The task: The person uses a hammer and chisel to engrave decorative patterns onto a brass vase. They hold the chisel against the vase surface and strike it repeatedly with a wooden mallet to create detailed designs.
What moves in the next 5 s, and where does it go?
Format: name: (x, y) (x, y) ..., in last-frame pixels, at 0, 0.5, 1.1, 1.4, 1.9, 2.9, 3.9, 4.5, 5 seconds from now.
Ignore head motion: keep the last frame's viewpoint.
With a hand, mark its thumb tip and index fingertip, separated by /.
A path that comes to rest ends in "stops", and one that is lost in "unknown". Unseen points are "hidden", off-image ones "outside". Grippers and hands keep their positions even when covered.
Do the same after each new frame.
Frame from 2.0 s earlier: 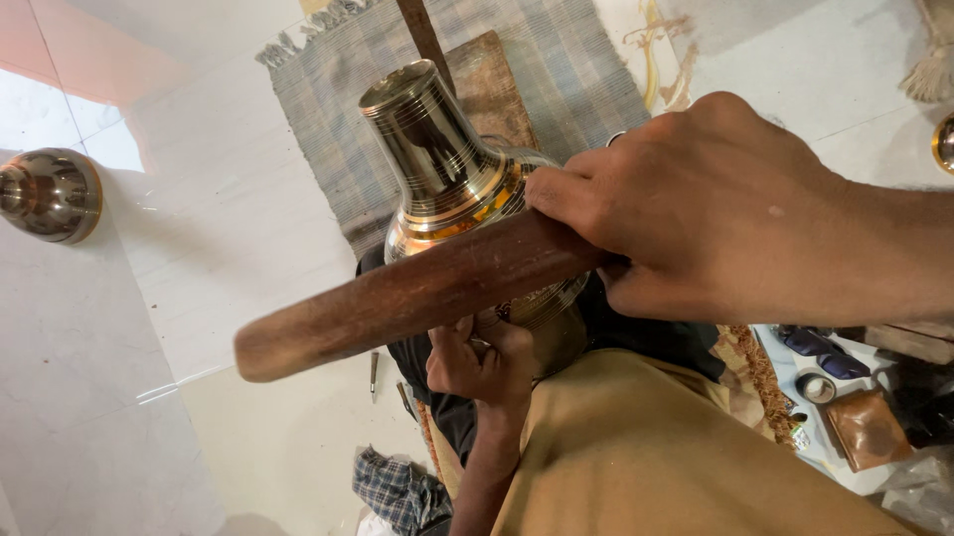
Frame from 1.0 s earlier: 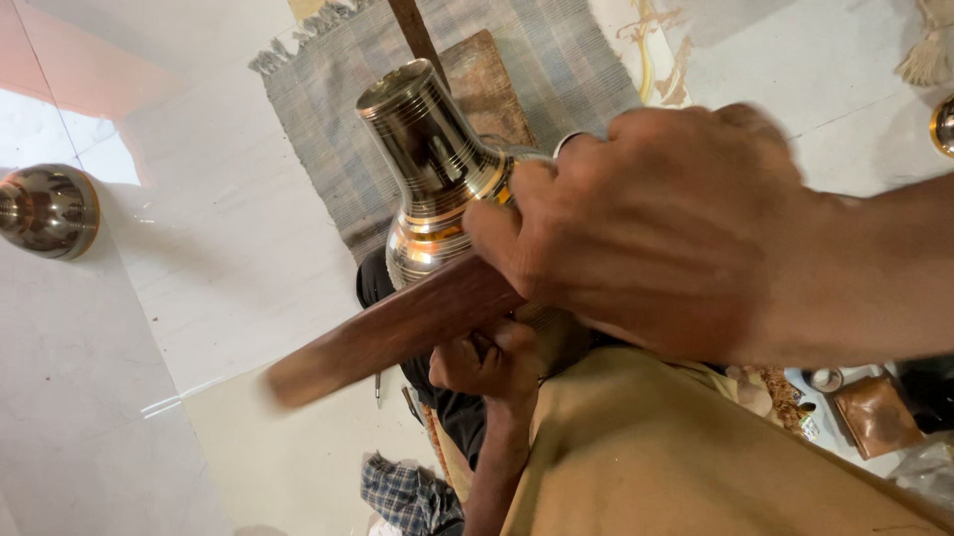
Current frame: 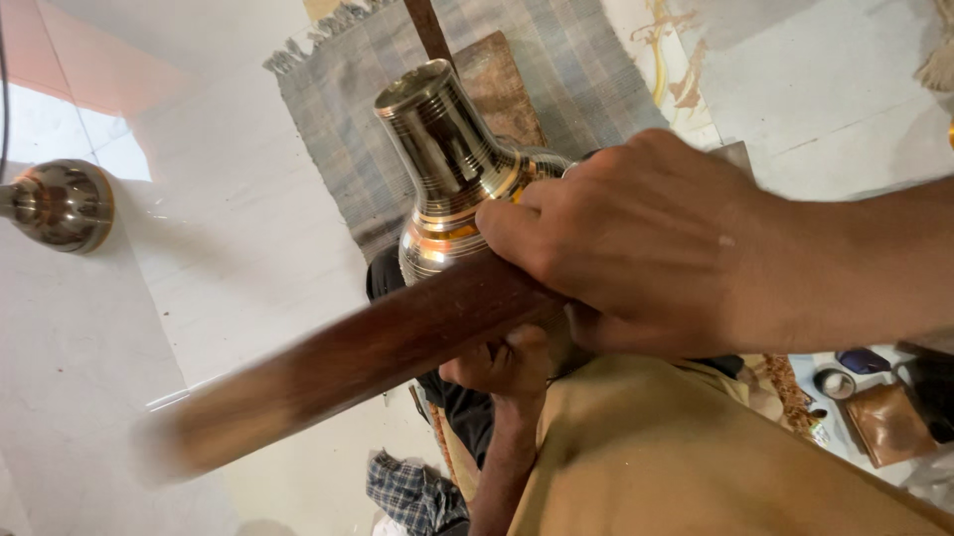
wooden mallet stick: (417, 331) (505, 276) (646, 167) (589, 227) (526, 241) (557, 228) (601, 233) (643, 223) (606, 239)
small metal chisel: (496, 338) (493, 317) (488, 290) (517, 290) (516, 299) hidden hidden hidden hidden
left hand: (501, 297)/(491, 291) (500, 305)/(494, 300) (487, 290)/(485, 266) (491, 303)/(501, 272) (489, 305)/(496, 272) (507, 317)/(517, 282) (516, 319)/(524, 281) (517, 316)/(535, 277) (518, 314)/(539, 285)
right hand: (585, 292)/(563, 239) (617, 233)/(622, 200) (633, 288)/(644, 259) (660, 296)/(657, 245) (692, 278)/(679, 237) (697, 295)/(685, 249) (716, 288)/(720, 245) (725, 290)/(718, 245) (729, 296)/(712, 238)

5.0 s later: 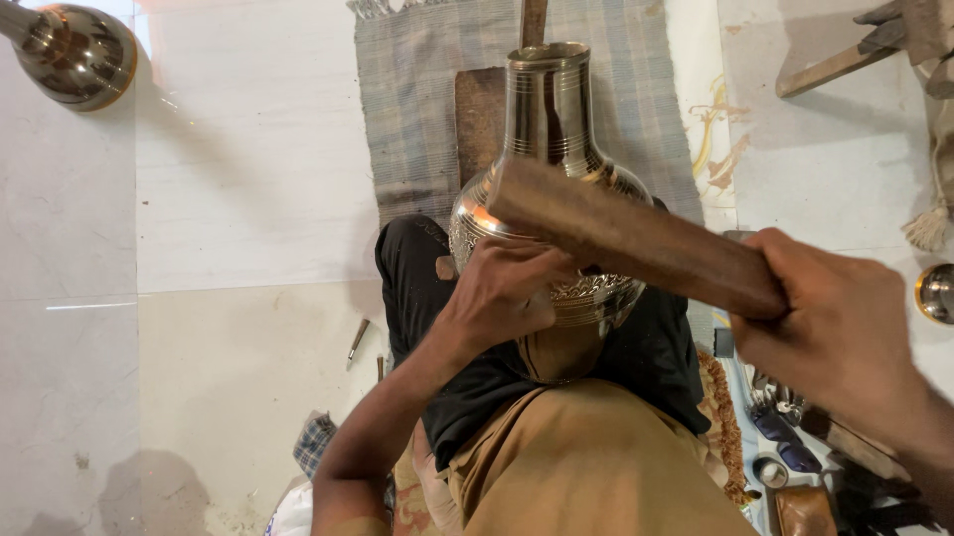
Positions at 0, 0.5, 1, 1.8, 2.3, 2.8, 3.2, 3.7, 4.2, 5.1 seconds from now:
wooden mallet stick: (641, 241) (633, 231) (690, 233) (857, 393) (745, 376) (736, 364) (712, 354) (819, 432) (683, 372) (692, 334)
small metal chisel: hidden hidden (560, 198) (643, 289) (639, 292) (636, 299) (633, 304) (630, 314) (625, 314) (644, 286)
left hand: (541, 286)/(579, 257) (544, 277)/(582, 227) (571, 238)/(571, 191) (578, 266)/(654, 264) (565, 266)/(653, 271) (559, 274)/(648, 279) (562, 274)/(649, 288) (559, 272)/(644, 287) (568, 269)/(646, 298) (567, 262)/(652, 264)
right hand: (734, 314)/(734, 262) (742, 285)/(752, 251) (625, 324)/(640, 307) (723, 369)/(735, 372) (716, 371)/(732, 370) (696, 377)/(720, 377) (700, 392)/(724, 371) (700, 367)/(705, 389) (704, 376)/(720, 379) (669, 366)/(686, 349)

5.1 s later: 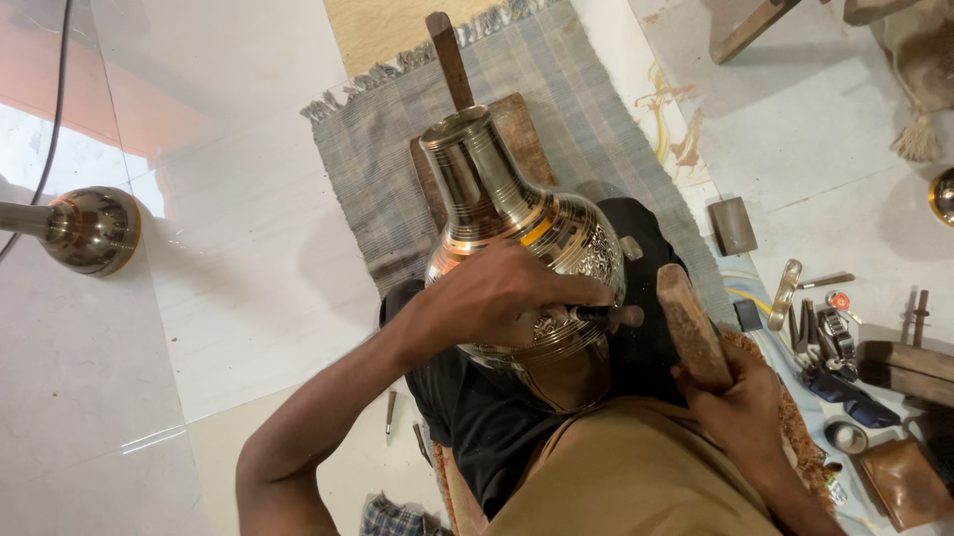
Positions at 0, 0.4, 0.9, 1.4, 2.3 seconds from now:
wooden mallet stick: (693, 331) (781, 351) (693, 316) (694, 298) (752, 324)
small metal chisel: (605, 316) (600, 309) (592, 301) (593, 295) (600, 305)
left hand: (529, 311)/(605, 294) (529, 304)/(604, 290) (544, 305)/(599, 280) (532, 308)/(594, 277) (524, 306)/(601, 284)
right hand: (679, 370)/(693, 347) (698, 345)/(719, 342) (689, 356)/(698, 344) (710, 335)/(719, 318) (709, 347)/(727, 332)

